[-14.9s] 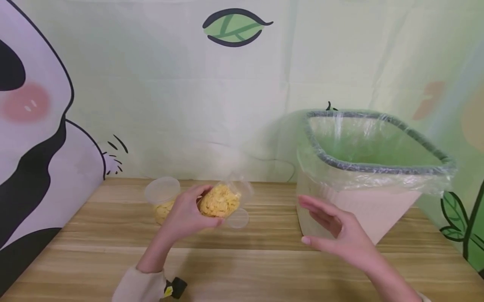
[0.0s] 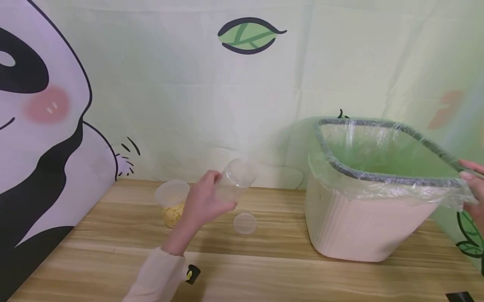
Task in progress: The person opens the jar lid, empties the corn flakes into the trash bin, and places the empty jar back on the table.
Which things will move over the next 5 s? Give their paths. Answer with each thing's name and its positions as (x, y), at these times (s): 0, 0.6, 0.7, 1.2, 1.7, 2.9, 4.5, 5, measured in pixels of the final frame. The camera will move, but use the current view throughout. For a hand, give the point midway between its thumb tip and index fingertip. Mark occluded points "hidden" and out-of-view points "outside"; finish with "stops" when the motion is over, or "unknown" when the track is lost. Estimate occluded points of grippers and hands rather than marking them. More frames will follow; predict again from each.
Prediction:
narrow clear plastic jar: (234, 182) (228, 191) (228, 192) (226, 198) (225, 204) (223, 208) stops
left hand: (227, 186) (223, 196) (223, 196) (222, 200) (222, 205) (221, 210) (219, 210) (213, 209)

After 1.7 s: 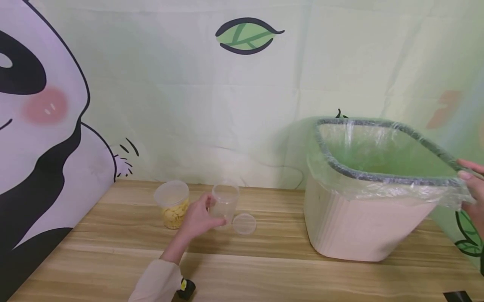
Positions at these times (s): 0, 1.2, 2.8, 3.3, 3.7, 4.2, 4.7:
left hand: (221, 205) (220, 211) (218, 211) (212, 210) (205, 213) (194, 216) (179, 217)

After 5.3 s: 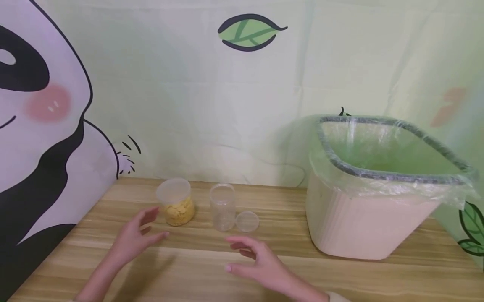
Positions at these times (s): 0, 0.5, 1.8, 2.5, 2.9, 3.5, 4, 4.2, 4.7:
wide clear jar of corn flakes: (176, 204) (176, 204) (176, 204) (176, 204) (174, 208) (170, 219) (175, 224) (180, 226) (190, 234)
wide translucent jar lid: (173, 190) (173, 190) (173, 190) (173, 190) (169, 193) (162, 202) (166, 208) (170, 210) (181, 218)
left hand: (168, 214) (162, 207) (173, 187) (176, 187) (173, 189) (165, 197) (168, 203) (172, 205) (181, 213)
right hand: (224, 244) (203, 232) (185, 206) (186, 203) (184, 205) (178, 214) (183, 219) (187, 220) (196, 227)

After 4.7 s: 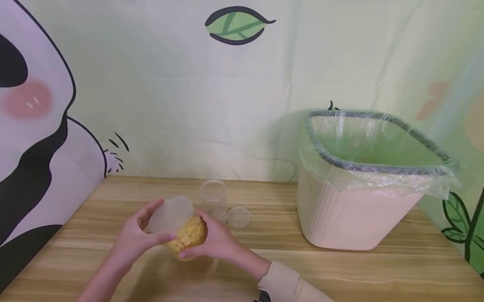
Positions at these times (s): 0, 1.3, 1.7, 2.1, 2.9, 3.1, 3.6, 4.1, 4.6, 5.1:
wide clear jar of corn flakes: (181, 232) (198, 248) (199, 251) (200, 251) (203, 252) (204, 251) (205, 244) (206, 246) (207, 249) (208, 253)
wide translucent jar lid: (171, 216) (184, 229) (185, 233) (186, 234) (189, 234) (190, 234) (191, 230) (193, 232) (196, 231) (195, 236)
left hand: (172, 211) (185, 222) (186, 225) (187, 226) stops
right hand: (187, 224) (201, 238) (203, 243) (203, 243) (205, 244) (206, 241) (208, 238) (209, 239) (210, 240) (212, 245)

